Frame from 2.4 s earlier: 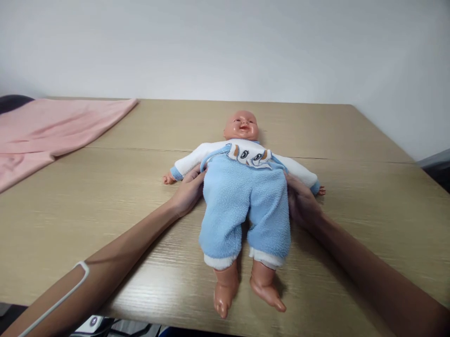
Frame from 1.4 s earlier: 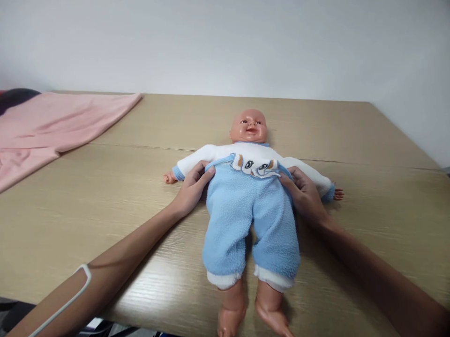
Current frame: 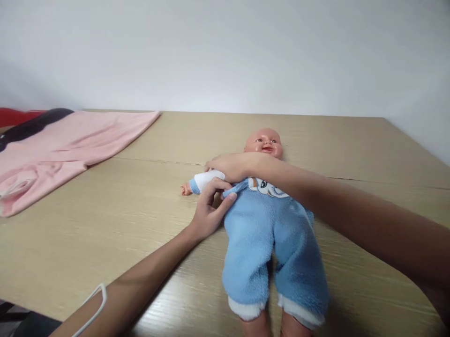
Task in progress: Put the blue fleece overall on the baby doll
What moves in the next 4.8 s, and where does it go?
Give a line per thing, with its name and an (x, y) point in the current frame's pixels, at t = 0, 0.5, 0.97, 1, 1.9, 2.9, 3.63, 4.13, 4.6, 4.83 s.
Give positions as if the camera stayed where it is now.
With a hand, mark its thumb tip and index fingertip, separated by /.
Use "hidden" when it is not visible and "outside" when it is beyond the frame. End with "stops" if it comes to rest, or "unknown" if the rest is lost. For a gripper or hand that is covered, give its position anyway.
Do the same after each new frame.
left hand: (234, 192)/(231, 194) (229, 212)/(228, 208) (214, 189)/(213, 191) (214, 187)/(213, 189) (218, 174)/(214, 177) (233, 164)/(228, 164) unknown
right hand: (220, 181)/(213, 178) (241, 169)/(221, 160) (239, 176)/(221, 173) (238, 176)/(221, 174) (247, 170)/(248, 173) (252, 170)/(249, 167) (253, 169)/(251, 166) (256, 166)/(252, 162) (257, 166)/(255, 164) (260, 166)/(260, 166)

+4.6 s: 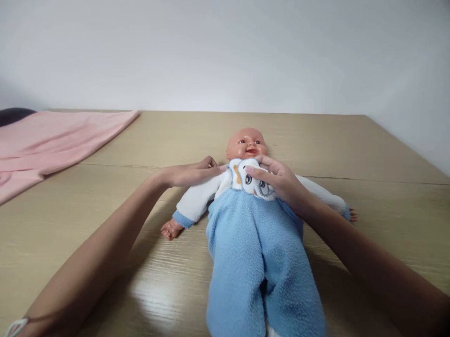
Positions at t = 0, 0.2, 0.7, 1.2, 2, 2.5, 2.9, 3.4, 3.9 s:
blue fleece overall: (259, 245) (259, 243) (261, 243) (262, 242) (261, 252) (258, 247) (262, 256) (263, 260) (262, 252)
left hand: (225, 172)/(217, 173) (216, 189)/(221, 174) (217, 188)/(227, 174) (218, 186)/(222, 175) (287, 185)/(286, 178) (303, 191)/(297, 184) (321, 207)/(311, 197) (325, 210)/(312, 200) (315, 184)/(308, 179)
right hand: (242, 168)/(241, 166) (246, 168)/(246, 167) (254, 172)/(255, 175) (291, 191)/(294, 187) (327, 211)/(333, 189) (334, 197)/(346, 180) (310, 192)/(329, 172) (296, 206)/(304, 195) (318, 186)/(302, 191)

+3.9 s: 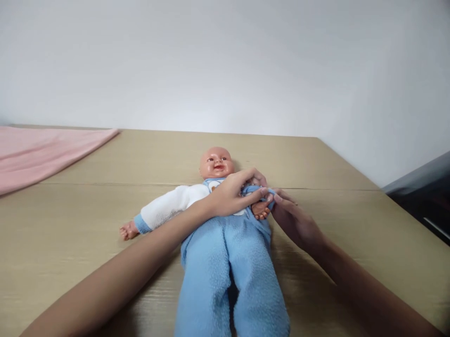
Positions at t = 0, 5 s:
left hand: (268, 191)/(266, 188) (237, 185)/(247, 184)
right hand: (273, 193)/(262, 199) (280, 210)/(276, 212)

